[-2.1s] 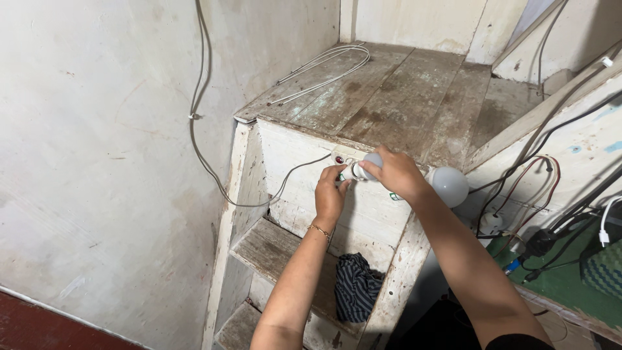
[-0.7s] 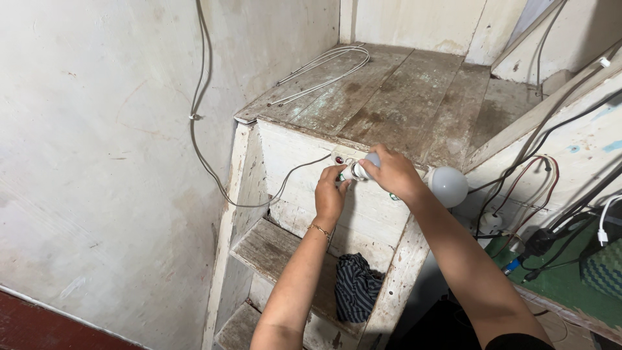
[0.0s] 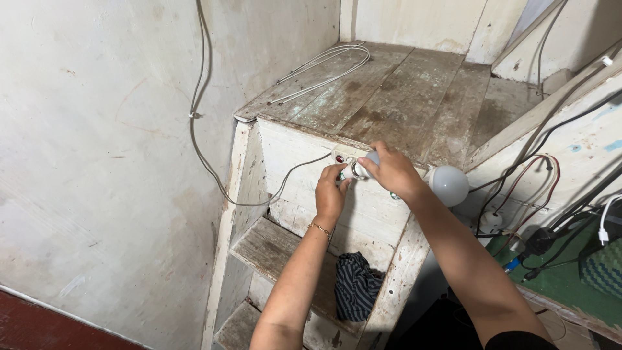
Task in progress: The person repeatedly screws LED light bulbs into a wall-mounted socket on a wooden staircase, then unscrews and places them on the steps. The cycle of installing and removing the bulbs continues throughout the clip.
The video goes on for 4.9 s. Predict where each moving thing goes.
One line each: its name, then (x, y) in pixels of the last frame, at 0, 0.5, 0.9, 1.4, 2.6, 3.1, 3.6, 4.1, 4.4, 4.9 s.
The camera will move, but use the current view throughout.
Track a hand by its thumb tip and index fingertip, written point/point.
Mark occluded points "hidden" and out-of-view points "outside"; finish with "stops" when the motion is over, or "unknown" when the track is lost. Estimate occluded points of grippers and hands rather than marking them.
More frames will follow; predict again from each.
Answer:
small white LED bulb: (368, 163) (369, 163) (369, 165) (368, 166) (368, 170) (316, 212) (316, 252) (326, 255) (329, 253) (331, 252)
left hand: (350, 181)/(345, 165) (351, 182)/(345, 166) (350, 182)/(345, 165) (350, 182)/(345, 166) (338, 182)/(333, 168) (295, 222)/(295, 212) (306, 264)/(302, 258) (320, 268)/(314, 261) stops
right hand: (359, 160)/(374, 145) (358, 168)/(375, 143) (365, 172)/(370, 149) (367, 179)/(365, 152) (373, 186)/(366, 157) (325, 228)/(317, 200) (318, 259)/(320, 238) (327, 258)/(332, 242) (330, 257)/(335, 240) (332, 257)/(337, 239)

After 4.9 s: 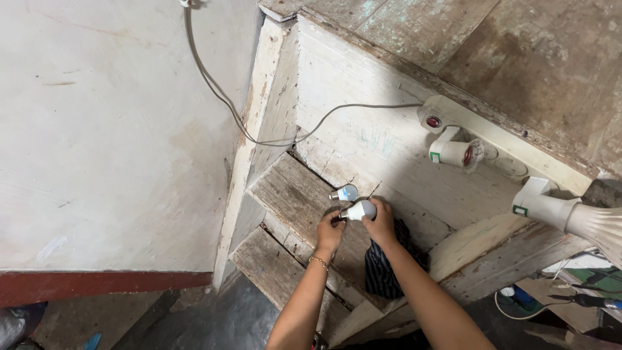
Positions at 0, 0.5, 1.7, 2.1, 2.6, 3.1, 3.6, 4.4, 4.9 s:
small bluish LED bulb: (345, 193) (345, 193) (340, 187) (344, 190) (379, 201) (575, 208) (524, 179) (498, 161) (499, 163)
left hand: (345, 220)/(340, 209) (339, 214)/(333, 202) (331, 199)/(326, 187) (327, 197)/(325, 186) (349, 197)/(348, 180) (421, 174)/(421, 144) (435, 157)/(444, 127) (441, 159)/(447, 132) (441, 158)/(446, 131)
right hand: (360, 214)/(370, 193) (361, 203)/(371, 183) (344, 196)/(339, 175) (342, 199)/(344, 175) (372, 211)/(377, 180) (515, 192)/(549, 158) (485, 175)/(511, 140) (468, 142)/(502, 143) (467, 148)/(504, 141)

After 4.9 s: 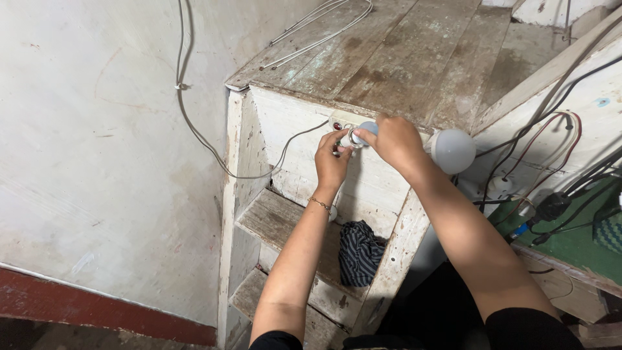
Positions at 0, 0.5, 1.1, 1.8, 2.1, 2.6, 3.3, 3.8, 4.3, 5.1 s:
right hand: (356, 134)/(380, 128) (370, 147)/(365, 121) (358, 128)/(382, 132) (354, 129)/(381, 134) (363, 145)/(367, 119) (356, 132)/(382, 135) (360, 145)/(366, 122) (360, 145)/(366, 119) (354, 136)/(378, 136) (359, 146)/(375, 126)

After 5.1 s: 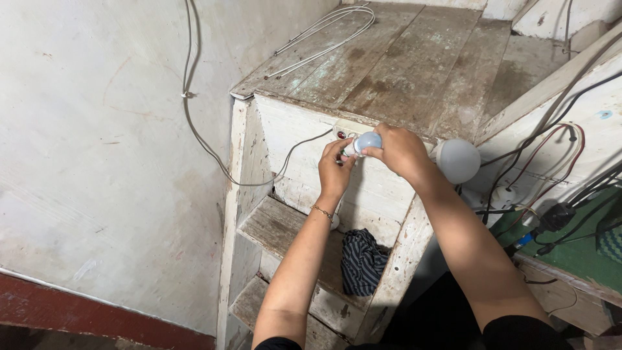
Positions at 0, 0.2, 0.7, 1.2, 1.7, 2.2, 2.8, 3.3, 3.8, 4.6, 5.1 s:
large ribbed white LED bulb: (455, 160) (455, 160) (455, 160) (455, 160) (455, 160) (455, 160) (467, 157) (468, 157) (468, 162) (472, 158) (464, 158)
left hand: (356, 158)/(352, 139) (357, 158)/(353, 139) (356, 158)/(352, 139) (357, 162)/(351, 137) (376, 164)/(359, 138) (415, 175)/(406, 150) (413, 177)/(408, 152) (414, 176)/(411, 155) stops
right hand: (362, 154)/(377, 134) (363, 154)/(378, 134) (363, 157)/(368, 131) (366, 153)/(371, 123) (412, 139)/(425, 109) (478, 164)/(498, 130) (434, 171)/(465, 133) (433, 169)/(461, 133) (453, 183)/(451, 134) (451, 176)/(459, 129) (437, 166)/(464, 134)

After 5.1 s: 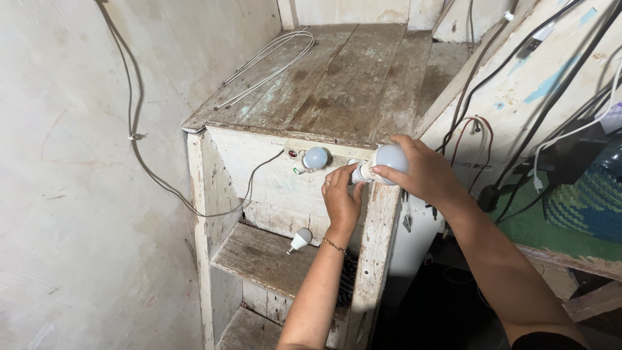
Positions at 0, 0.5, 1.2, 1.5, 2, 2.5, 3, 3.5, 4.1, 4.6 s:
right hand: (375, 172)/(395, 138) (387, 188)/(380, 142) (392, 188)/(378, 144) (377, 178)/(395, 137) (391, 189)/(376, 143) (378, 173)/(390, 139) (379, 186)/(386, 135) (391, 185)/(379, 141) (380, 181)/(390, 142) (388, 192)/(388, 141)

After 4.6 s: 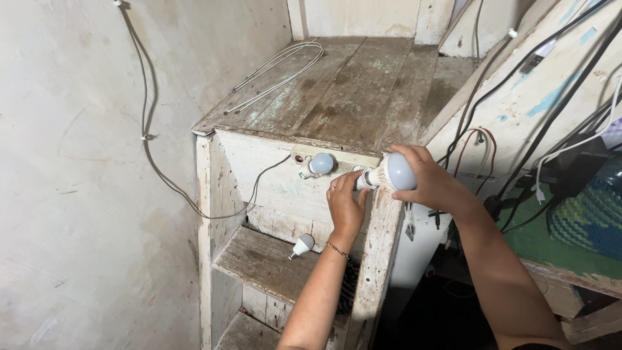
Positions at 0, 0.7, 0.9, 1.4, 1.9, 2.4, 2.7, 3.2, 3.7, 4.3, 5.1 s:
large ribbed white LED bulb: (395, 172) (396, 172) (399, 170) (402, 165) (341, 171) (275, 207) (265, 234) (278, 246) stops
left hand: (368, 191)/(362, 173) (368, 191)/(362, 173) (368, 192)/(362, 173) (371, 189)/(355, 166) (313, 189)/(303, 174) (254, 226)/(244, 216) (249, 253)/(241, 246) (268, 265)/(260, 260) (273, 264)/(267, 259) (277, 264)/(269, 259) (288, 265)/(282, 259)
right hand: (392, 199)/(394, 149) (400, 193)/(394, 150) (403, 193)/(396, 150) (406, 187)/(403, 142) (344, 195)/(340, 148) (283, 228)/(273, 187) (273, 248)/(265, 213) (282, 254)/(279, 228) (287, 251)/(284, 230) (290, 251)/(287, 229) (305, 239)/(307, 232)

